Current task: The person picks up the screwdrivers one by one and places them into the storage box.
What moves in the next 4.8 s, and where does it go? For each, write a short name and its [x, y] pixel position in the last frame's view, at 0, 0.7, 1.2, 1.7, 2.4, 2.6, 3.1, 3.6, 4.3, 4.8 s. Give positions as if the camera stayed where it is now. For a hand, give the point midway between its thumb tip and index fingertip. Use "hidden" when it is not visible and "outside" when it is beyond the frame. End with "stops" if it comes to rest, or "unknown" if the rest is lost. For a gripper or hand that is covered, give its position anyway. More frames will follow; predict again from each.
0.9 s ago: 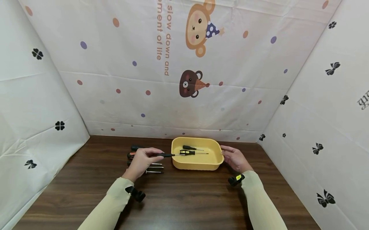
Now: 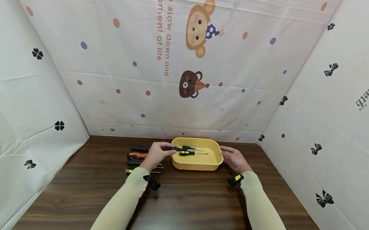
small black screwdriver: [184, 149] [191, 148] [193, 150] [195, 154] stops
left hand: [177, 150] [188, 149] [192, 151] [192, 155] [189, 156] [189, 157] [188, 154] stops

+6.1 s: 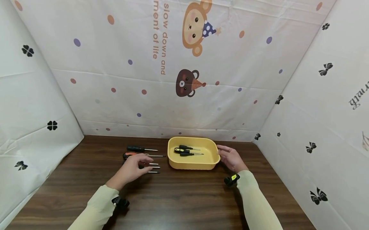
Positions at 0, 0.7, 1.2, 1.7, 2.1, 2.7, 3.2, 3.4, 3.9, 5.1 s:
black and yellow screwdriver: [150, 172] [150, 172] [140, 172] [140, 172] [140, 172] [141, 172] [140, 172] [140, 171] [141, 172] [153, 163]
left hand: [153, 166] [135, 169] [131, 171] [130, 173] [130, 173] [130, 174] [130, 174] [131, 173] [133, 172] [141, 164]

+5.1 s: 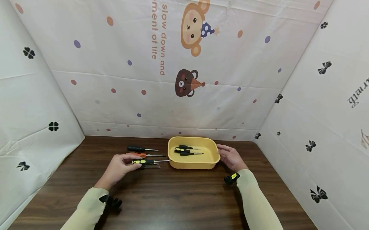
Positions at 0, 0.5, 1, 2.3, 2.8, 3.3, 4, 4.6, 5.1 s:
black and yellow screwdriver: [151, 162] [160, 157] [168, 152] [186, 148] [189, 151] [191, 154] [190, 156] stops
left hand: [141, 163] [150, 158] [160, 155] [179, 150] [185, 152] [186, 155] [181, 157] stops

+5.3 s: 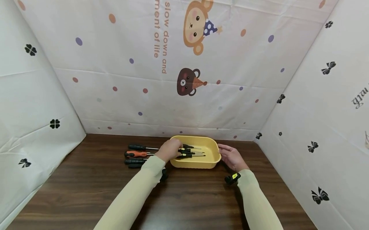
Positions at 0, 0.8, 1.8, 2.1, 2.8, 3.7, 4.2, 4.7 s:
dark green-black screwdriver: [138, 166] [138, 166] [138, 166] [138, 166] [138, 166] [147, 165] stops
left hand: [181, 155] [171, 155] [150, 160] [144, 162] [134, 165] [136, 170] stops

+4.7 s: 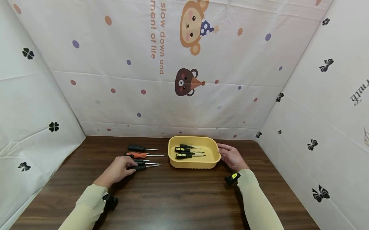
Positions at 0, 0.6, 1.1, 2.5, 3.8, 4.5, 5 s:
dark green-black screwdriver: [144, 167] [146, 164] [151, 159] [162, 154] [180, 152] [188, 153] [189, 155]
left hand: [136, 171] [137, 166] [142, 161] [154, 155] [173, 152] [182, 155] [185, 157]

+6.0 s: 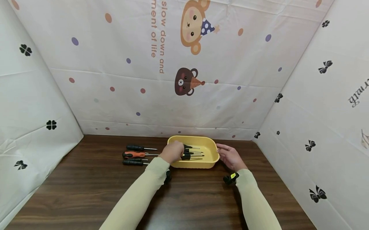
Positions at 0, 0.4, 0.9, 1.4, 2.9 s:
left hand: [179, 158] [181, 156] [182, 157] [181, 157] [163, 155]

